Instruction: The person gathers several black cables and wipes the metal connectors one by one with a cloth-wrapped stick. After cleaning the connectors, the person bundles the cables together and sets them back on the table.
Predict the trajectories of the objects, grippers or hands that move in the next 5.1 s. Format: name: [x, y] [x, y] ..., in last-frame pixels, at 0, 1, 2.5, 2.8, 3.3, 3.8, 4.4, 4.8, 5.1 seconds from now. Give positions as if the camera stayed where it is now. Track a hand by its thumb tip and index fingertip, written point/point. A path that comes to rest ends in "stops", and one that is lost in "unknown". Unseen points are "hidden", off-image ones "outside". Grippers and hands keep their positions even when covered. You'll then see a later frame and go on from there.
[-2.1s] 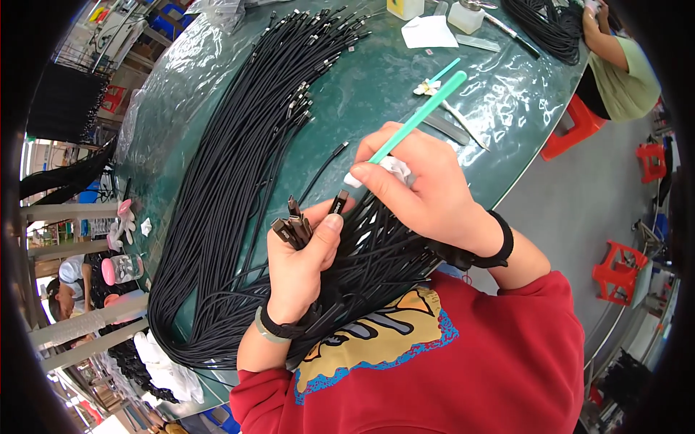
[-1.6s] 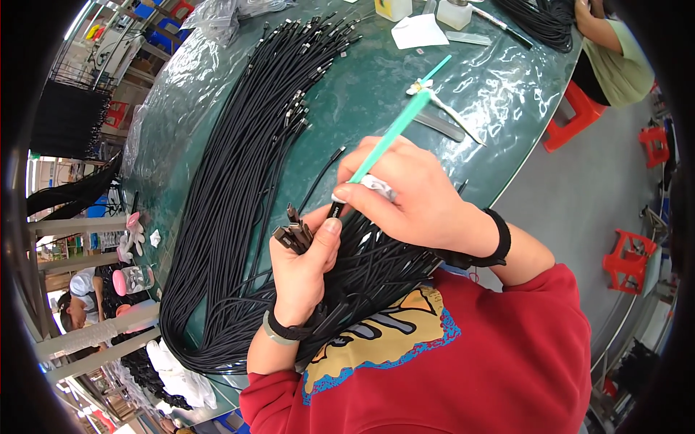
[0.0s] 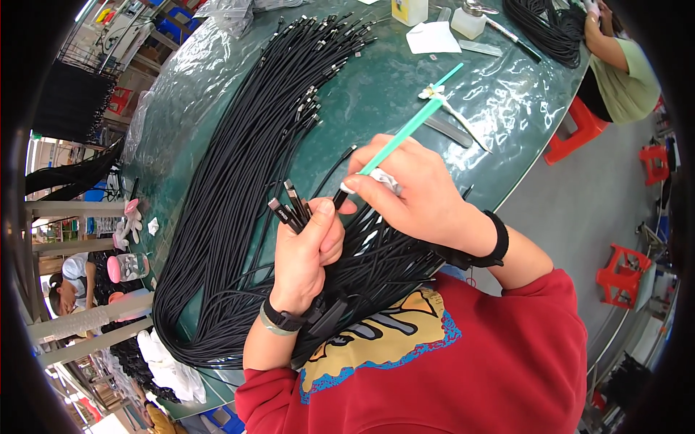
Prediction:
green stick wrapped with white cloth: [391, 144] [405, 141] [402, 175] [389, 155] [401, 146] [381, 163] [376, 155] [387, 155] [387, 150]
handful of black cables with metal connectors: [298, 215] [313, 217] [323, 214] [317, 213] [313, 217] [309, 211] stops
left hand: [327, 201]/[348, 210] [346, 210]/[361, 208] [351, 222]/[350, 205] [348, 223]/[347, 204] [346, 222]/[344, 202] [330, 208]/[351, 206] stops
right hand: [353, 185]/[357, 175] [364, 180]/[367, 171] [362, 196]/[364, 188] [357, 190]/[358, 182] [361, 194]/[363, 183] [355, 194]/[357, 184] [352, 191]/[355, 181] [355, 194]/[357, 183] [360, 188]/[362, 180]

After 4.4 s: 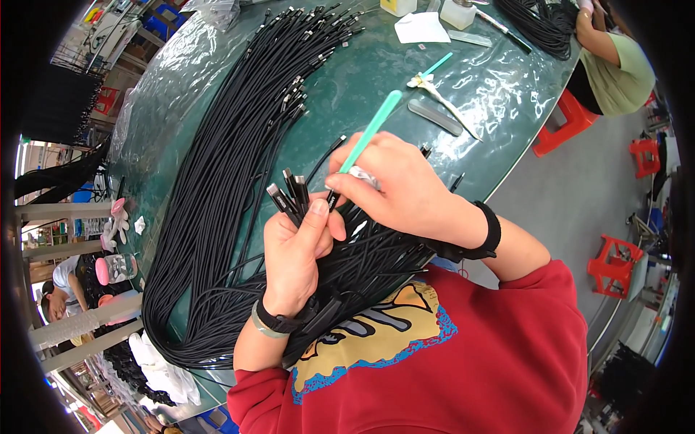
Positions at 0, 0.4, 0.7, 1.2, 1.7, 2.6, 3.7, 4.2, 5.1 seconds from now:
green stick wrapped with white cloth: [365, 141] [376, 140] [376, 135] [381, 150] [389, 149] [409, 129] [400, 143] [401, 138] [402, 134]
handful of black cables with metal connectors: [295, 202] [293, 202] [295, 201] [297, 196] [300, 198] [308, 207] [307, 210] [313, 210] [299, 222]
left hand: [316, 197]/[336, 197] [317, 199]/[337, 198] [317, 199]/[338, 199] [317, 197]/[340, 201] [319, 204]/[344, 194] [329, 204]/[348, 196] [333, 208]/[342, 192] [334, 213]/[354, 210] [341, 215]/[334, 203]
right hand: [341, 179]/[343, 168] [343, 181]/[345, 169] [349, 175]/[350, 166] [348, 184]/[350, 176] [348, 175]/[351, 164] [376, 168]/[377, 161] [366, 180]/[369, 170] [371, 177]/[372, 167] [357, 174]/[359, 165]

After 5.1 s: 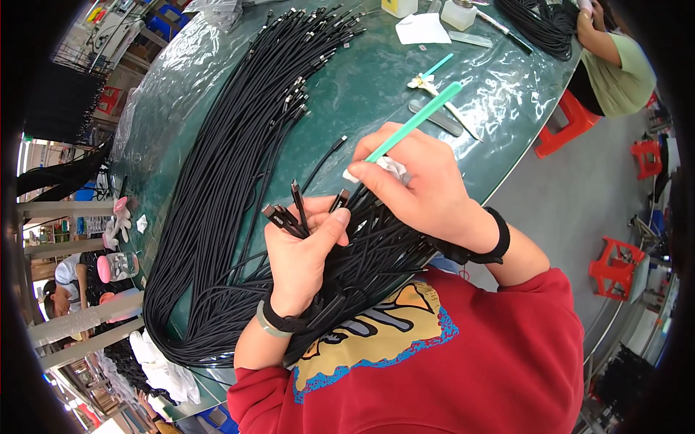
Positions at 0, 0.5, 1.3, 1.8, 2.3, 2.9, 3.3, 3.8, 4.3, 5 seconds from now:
green stick wrapped with white cloth: [402, 132] [394, 148] [406, 145] [405, 129] [492, 1] outside outside [382, 125] [362, 140] [386, 103]
handful of black cables with metal connectors: [300, 220] [298, 223] [299, 221] [309, 207] [311, 189] [315, 186] [311, 192] [308, 196] stops
left hand: [342, 213]/[335, 202] [341, 215]/[337, 205] [335, 212]/[338, 196] [334, 210]/[349, 199] [328, 193]/[347, 189] [331, 188]/[348, 183] [328, 190]/[343, 187] [327, 194]/[333, 173] [335, 201]/[338, 182] [328, 193]/[336, 179]
right hand: [358, 173]/[359, 163] [358, 185]/[360, 177] [365, 181]/[367, 169] [371, 166]/[375, 155] [467, 11]/[467, 13] outside outside [352, 167]/[351, 154] [340, 162]/[338, 154] [356, 146]/[353, 136]

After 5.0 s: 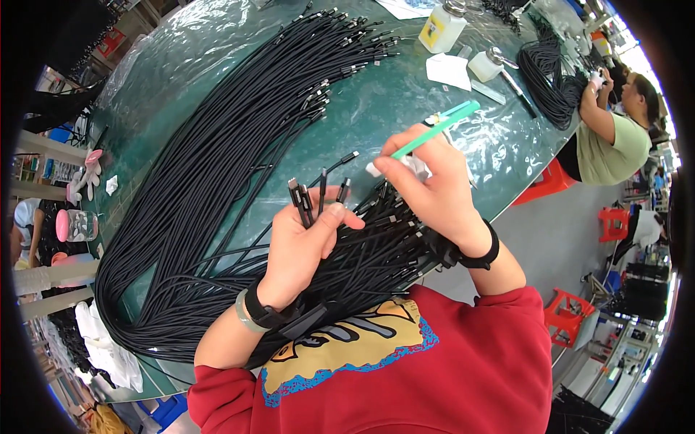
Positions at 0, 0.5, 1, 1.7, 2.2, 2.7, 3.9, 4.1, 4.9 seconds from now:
green stick wrapped with white cloth: [424, 138] [401, 174] [409, 179] [446, 164] [409, 181] [416, 171] [427, 169] [405, 181] [418, 168]
handful of black cables with metal connectors: [313, 206] [314, 203] [316, 198] [316, 208] [320, 217] [315, 221] [315, 210] [317, 211] [316, 216]
left hand: [337, 205]/[345, 193] [336, 202]/[355, 210] [333, 205]/[352, 217] [333, 203]/[357, 196] [349, 217]/[357, 201] [347, 219]/[353, 202] [339, 206]/[353, 207] [339, 208]/[360, 213] [344, 213]/[360, 223]
right hand: [382, 168]/[384, 159] [368, 187]/[373, 180] [378, 182]/[384, 176] [404, 190]/[409, 180] [372, 204]/[380, 191] [375, 195]/[384, 186] [385, 193]/[391, 185] [369, 208]/[375, 201] [378, 196]/[387, 188]

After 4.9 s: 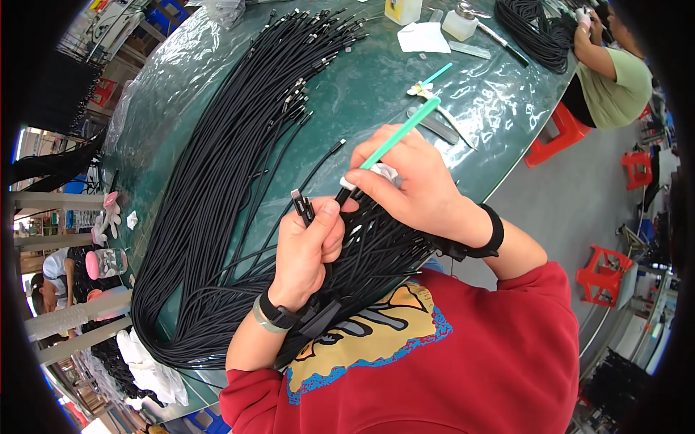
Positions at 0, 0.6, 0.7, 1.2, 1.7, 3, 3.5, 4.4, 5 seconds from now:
green stick wrapped with white cloth: [391, 142] [390, 151] [402, 137] [381, 170] [436, 114] [389, 166] [394, 151] [390, 149] [420, 143]
handful of black cables with metal connectors: [307, 210] [305, 208] [305, 204] [304, 201] [323, 213] [336, 206] [336, 205] [333, 209] [320, 210]
left hand: [333, 202]/[352, 209] [325, 199]/[343, 214] [322, 198]/[338, 215] [319, 196]/[331, 219] [340, 200]/[354, 192] [337, 211]/[357, 204] [336, 212]/[356, 205] [330, 215]/[353, 211] [337, 210]/[341, 194]
right hand: [358, 178]/[364, 169] [360, 178]/[366, 169] [361, 173]/[367, 163] [348, 190]/[353, 180] [391, 143]/[397, 132] [361, 193]/[362, 183] [364, 181]/[367, 175] [361, 180]/[365, 174] [379, 179]/[384, 170]

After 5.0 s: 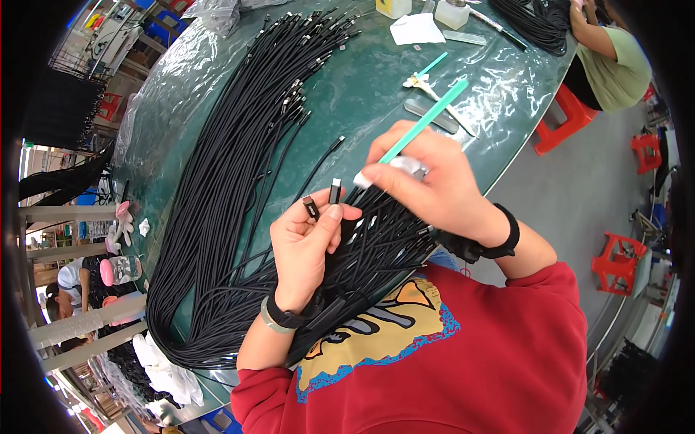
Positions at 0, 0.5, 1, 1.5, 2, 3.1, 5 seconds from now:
green stick wrapped with white cloth: [413, 132] [387, 146] [381, 141] [375, 140] [379, 138] [393, 158] [379, 159]
handful of black cables with metal connectors: [320, 206] [322, 211] [322, 212] [321, 213] [319, 210] [319, 212] [354, 211]
left hand: [336, 205]/[340, 190] [344, 209]/[344, 189] [342, 210]/[343, 196] [343, 211]/[343, 197] [340, 210]/[345, 199] [342, 210]/[348, 200] [352, 208]/[366, 196]
right hand: [374, 171]/[378, 162] [352, 185]/[357, 175] [357, 182]/[360, 172] [355, 174]/[359, 165] [354, 180]/[358, 171] [360, 177]/[366, 169] [362, 184]/[362, 174]

